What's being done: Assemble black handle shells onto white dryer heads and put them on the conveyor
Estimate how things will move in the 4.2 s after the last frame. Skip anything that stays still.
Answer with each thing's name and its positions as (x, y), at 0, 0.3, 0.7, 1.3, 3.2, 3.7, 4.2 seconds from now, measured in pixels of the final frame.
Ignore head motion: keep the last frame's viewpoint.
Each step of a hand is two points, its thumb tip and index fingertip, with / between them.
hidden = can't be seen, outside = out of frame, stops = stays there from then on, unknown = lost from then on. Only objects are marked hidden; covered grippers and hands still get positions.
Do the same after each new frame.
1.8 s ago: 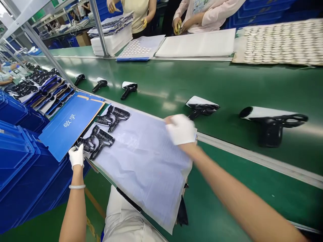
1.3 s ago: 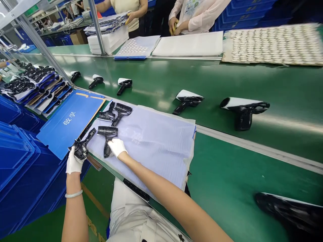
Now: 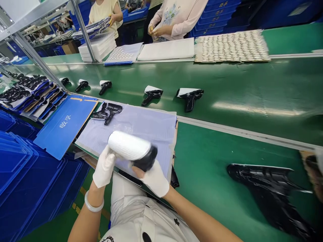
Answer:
black and white dryer half shell: (132, 153) (135, 173) (135, 174) (148, 162) (149, 167) (156, 166) (159, 171)
black and white dryer half shell: (134, 148) (139, 168) (139, 169) (148, 168) (147, 180) (152, 176) (156, 183)
left hand: (114, 153)/(120, 140) (142, 185)/(129, 142) (139, 181)/(125, 146) (127, 170)/(119, 143) (149, 191)/(125, 145) (157, 187)/(113, 139) (151, 190)/(117, 139)
right hand: (130, 163)/(126, 160) (140, 165)/(132, 180) (142, 165)/(134, 184) (143, 200)/(139, 195) (138, 160)/(141, 165) unknown

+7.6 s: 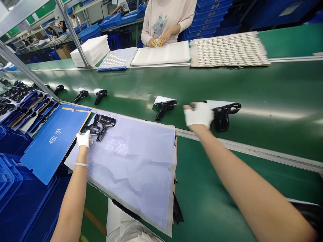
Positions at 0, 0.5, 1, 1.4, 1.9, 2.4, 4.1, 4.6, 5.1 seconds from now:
black and white dryer half shell: (91, 128) (80, 140) (97, 171) (105, 197) (109, 212) (128, 203) (122, 225) (123, 217) (126, 222)
black and white dryer half shell: (106, 123) (107, 124) (118, 142) (110, 191) (110, 197) (129, 211) (123, 237) (124, 235) outside
left hand: (87, 129)/(87, 130) (72, 142)/(78, 141) (82, 165)/(92, 163) (96, 187)/(109, 174) (113, 214)/(120, 188) unknown

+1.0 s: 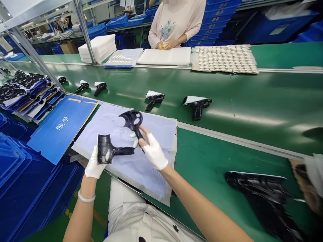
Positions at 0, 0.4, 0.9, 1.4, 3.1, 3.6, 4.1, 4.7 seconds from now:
black and white dryer half shell: (108, 150) (120, 166) (126, 173) (145, 159) (142, 170) (141, 170) (142, 174) (145, 180)
black and white dryer half shell: (133, 122) (125, 159) (126, 161) (145, 165) (142, 177) (140, 180) (139, 185) (139, 186)
left hand: (97, 143)/(103, 144) (114, 156)/(122, 151) (132, 171)/(134, 159) unknown
right hand: (139, 138)/(136, 126) (146, 165)/(136, 158) (142, 168)/(132, 161) (146, 189)/(134, 187) (138, 212)/(146, 208) (126, 194)/(135, 197) (133, 177)/(142, 177) (146, 153)/(137, 152)

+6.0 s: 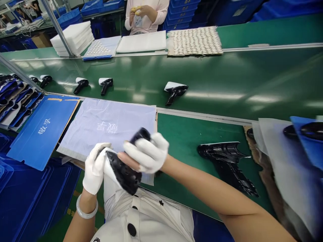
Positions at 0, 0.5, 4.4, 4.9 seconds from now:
black and white dryer half shell: (124, 168) (194, 68) (133, 90) (133, 90)
black and white dryer half shell: (122, 171) (194, 71) (133, 91) (133, 91)
left hand: (104, 150)/(108, 145) (108, 139)/(100, 133) (50, 149)/(44, 148) unknown
right hand: (120, 148)/(112, 149) (183, 84)/(185, 85) unknown

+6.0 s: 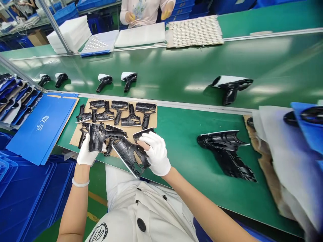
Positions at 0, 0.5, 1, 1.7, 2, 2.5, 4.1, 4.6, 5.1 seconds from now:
black and white dryer half shell: (98, 137) (116, 143) (123, 148) (129, 162) (133, 144) (132, 146) (128, 143) (136, 148) (134, 151)
black and white dryer half shell: (128, 155) (125, 148) (122, 151) (133, 157) (134, 149) (133, 152) (128, 151) (136, 158) (133, 162)
left hand: (89, 132)/(96, 129) (108, 140)/(112, 133) (106, 141)/(121, 136) (134, 168)/(120, 133) (126, 159)/(115, 132) (137, 160)/(117, 133) (139, 150)/(109, 126) (140, 165)/(115, 129) (139, 166)/(119, 132)
right hand: (145, 146)/(136, 142) (139, 147)/(138, 138) (135, 148)/(133, 141) (133, 150)/(131, 172) (147, 164)/(138, 176) (127, 180)/(130, 171) unknown

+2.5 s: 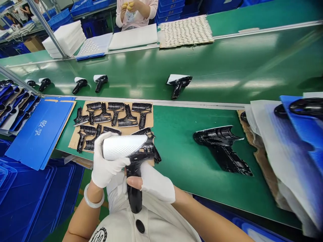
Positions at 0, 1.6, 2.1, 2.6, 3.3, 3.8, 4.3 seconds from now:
black and white dryer half shell: (127, 146) (124, 143) (131, 148) (131, 151) (132, 157) (132, 158) (125, 156)
black and white dryer half shell: (128, 152) (125, 152) (133, 158) (131, 162) (132, 164) (131, 161) (123, 158)
left hand: (131, 159)/(111, 135) (133, 150)/(104, 127) (134, 164)/(110, 131) (133, 165)/(113, 133) (138, 177)/(116, 133) (134, 169)/(116, 132) (104, 134)/(111, 136)

